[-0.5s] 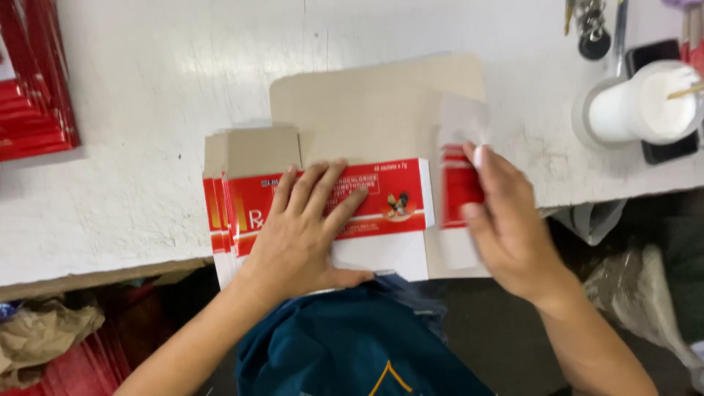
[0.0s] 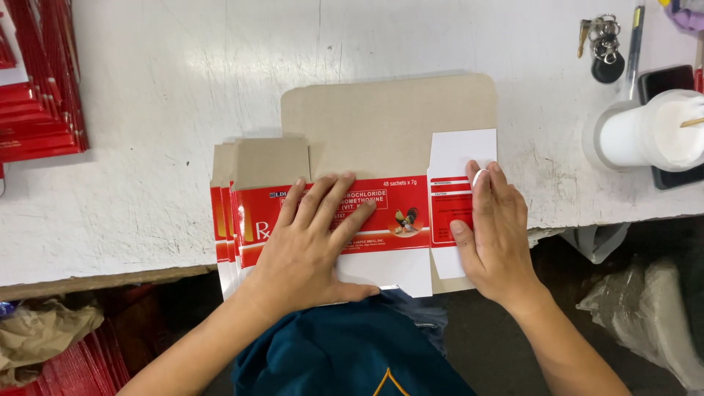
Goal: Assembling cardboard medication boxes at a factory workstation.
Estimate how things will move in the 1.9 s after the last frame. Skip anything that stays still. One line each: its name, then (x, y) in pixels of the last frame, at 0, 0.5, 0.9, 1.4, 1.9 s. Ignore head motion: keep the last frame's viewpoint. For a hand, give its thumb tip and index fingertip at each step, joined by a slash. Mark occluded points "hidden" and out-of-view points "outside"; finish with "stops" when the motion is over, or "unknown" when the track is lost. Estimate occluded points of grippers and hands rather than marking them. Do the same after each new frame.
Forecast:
left hand: (374, 295)/(368, 201) (412, 292)/(394, 205) (444, 253)/(444, 197) stops
right hand: (454, 223)/(483, 170) (452, 221)/(479, 168) (487, 218)/(532, 164) (646, 183)/(659, 171) (614, 240)/(650, 244)

